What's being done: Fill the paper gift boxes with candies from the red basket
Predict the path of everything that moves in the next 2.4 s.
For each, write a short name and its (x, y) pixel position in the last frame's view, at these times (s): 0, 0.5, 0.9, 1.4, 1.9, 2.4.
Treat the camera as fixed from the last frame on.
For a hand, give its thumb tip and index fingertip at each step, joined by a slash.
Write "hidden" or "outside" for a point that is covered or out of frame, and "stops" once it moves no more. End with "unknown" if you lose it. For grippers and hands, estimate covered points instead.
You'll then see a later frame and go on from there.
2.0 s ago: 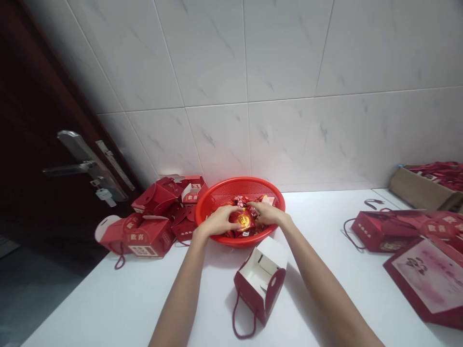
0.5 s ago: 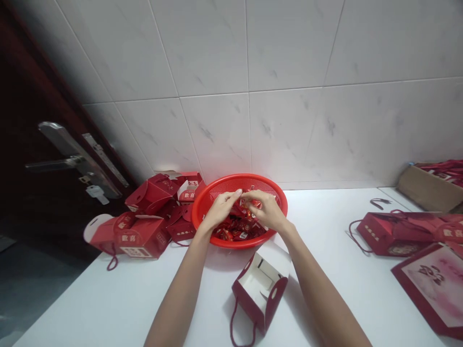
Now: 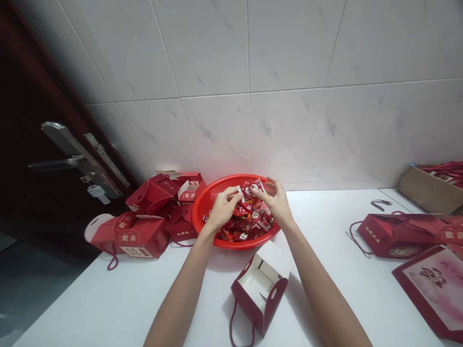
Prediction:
handful of wrapped candies: (255, 190) (266, 188) (261, 191) (261, 194) stops
left hand: (247, 192)/(250, 190) (232, 228)/(240, 230) (224, 217)/(236, 213) (227, 229)/(235, 226) (223, 229)/(229, 228) (236, 219)/(236, 219)
right hand: (253, 188)/(261, 179) (265, 182)/(266, 185) (259, 186)/(262, 188) stops

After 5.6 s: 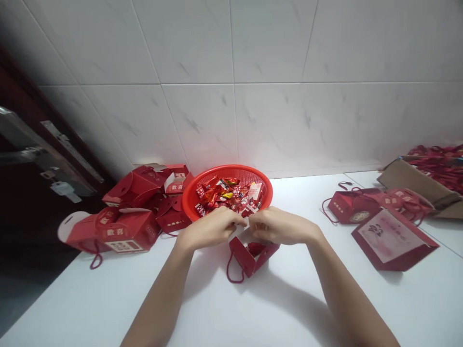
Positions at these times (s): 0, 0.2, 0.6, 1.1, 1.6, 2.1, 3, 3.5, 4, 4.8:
red paper gift box with cord handle: (252, 254) (252, 255) (258, 257) (258, 260) (257, 258) (258, 257) (251, 267) (250, 262) (273, 240) (369, 240)
handful of wrapped candies: (255, 243) (254, 251) (259, 244) (260, 248) (259, 253) hidden hidden hidden hidden hidden
left hand: (233, 230)/(241, 237) (237, 231)/(250, 241) (237, 233)/(254, 246) (239, 235)/(247, 248) (247, 238)/(233, 246) (239, 249)/(240, 247) (255, 249)/(259, 239) (241, 244)/(244, 242) (265, 231)/(265, 237) (182, 192)/(182, 186)
right hand: (258, 233)/(259, 240) (266, 250)/(264, 265) (263, 252)/(269, 260) (262, 255)/(264, 264) (271, 252)/(268, 258) (282, 259)/(280, 243) (269, 250)/(263, 246) (264, 242)/(268, 236) (264, 250)/(266, 235) (376, 246)/(376, 231)

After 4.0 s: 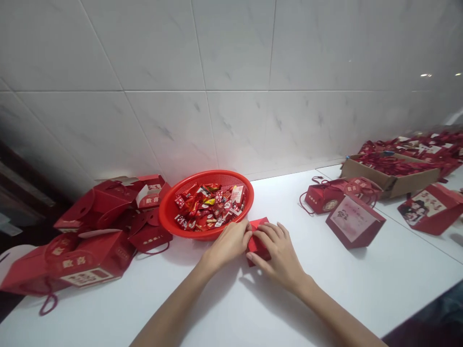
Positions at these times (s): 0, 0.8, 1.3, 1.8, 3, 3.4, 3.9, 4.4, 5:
red paper gift box with cord handle: (258, 240) (340, 226) (342, 222) (345, 217) stops
red paper gift box with cord handle: (98, 207) (98, 207) (98, 207) (101, 207) (240, 255) (241, 258) (239, 267) (237, 264) (237, 264)
left hand: (249, 233)/(250, 239) (157, 205)/(157, 199) (61, 221)/(54, 216) (69, 202)/(74, 195) (227, 236)/(231, 248) (237, 241)/(220, 257) (217, 277)/(222, 249) (229, 250)/(233, 236) (191, 213)/(194, 199)
right hand: (249, 251)/(250, 236) (345, 229)/(344, 217) unknown

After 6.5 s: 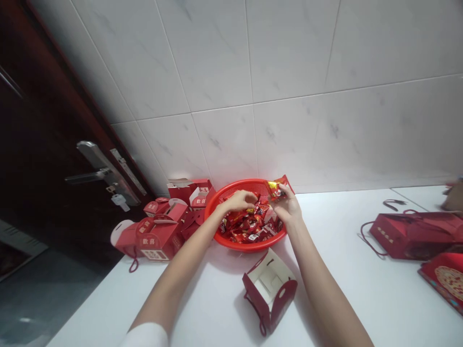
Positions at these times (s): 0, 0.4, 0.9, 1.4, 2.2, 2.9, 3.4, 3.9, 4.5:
left hand: (253, 206)/(256, 202) (248, 217)/(252, 207) (257, 199)/(252, 204) (276, 192)/(266, 200) (252, 227)/(258, 217) (253, 225)/(260, 222) (253, 227)/(260, 225) (254, 230)/(263, 219) (264, 190)/(264, 189)

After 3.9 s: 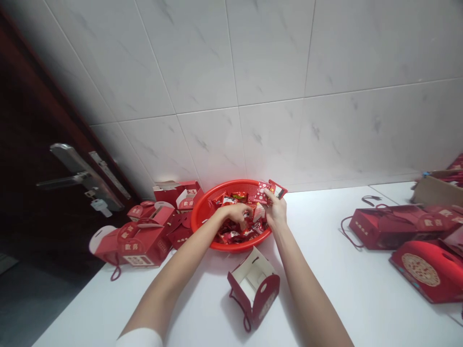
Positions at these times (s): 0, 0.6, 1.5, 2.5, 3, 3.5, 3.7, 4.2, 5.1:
left hand: (242, 230)/(252, 219) (250, 191)/(251, 189) (257, 193)/(254, 194) (252, 204)/(248, 211) (237, 240)/(242, 228) (250, 202)/(252, 199) (247, 199)/(250, 197) (243, 224)/(251, 223) (245, 211)/(243, 210)

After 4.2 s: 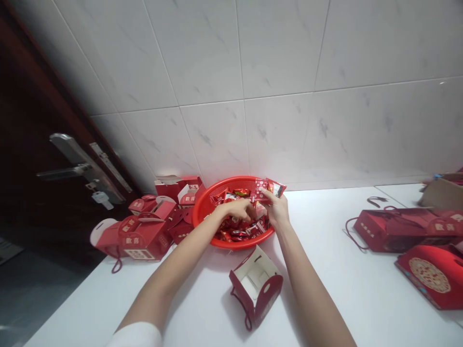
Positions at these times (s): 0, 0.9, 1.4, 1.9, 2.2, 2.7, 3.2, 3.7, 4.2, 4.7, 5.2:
left hand: (245, 221)/(253, 220) (248, 208)/(245, 207) (249, 201)/(240, 203) (241, 234)/(246, 229) (237, 244)/(239, 237) (242, 204)/(246, 202) (246, 194)/(246, 192) (248, 191)/(251, 185) (240, 217)/(249, 210) (242, 215)/(241, 213) (249, 184)/(246, 185)

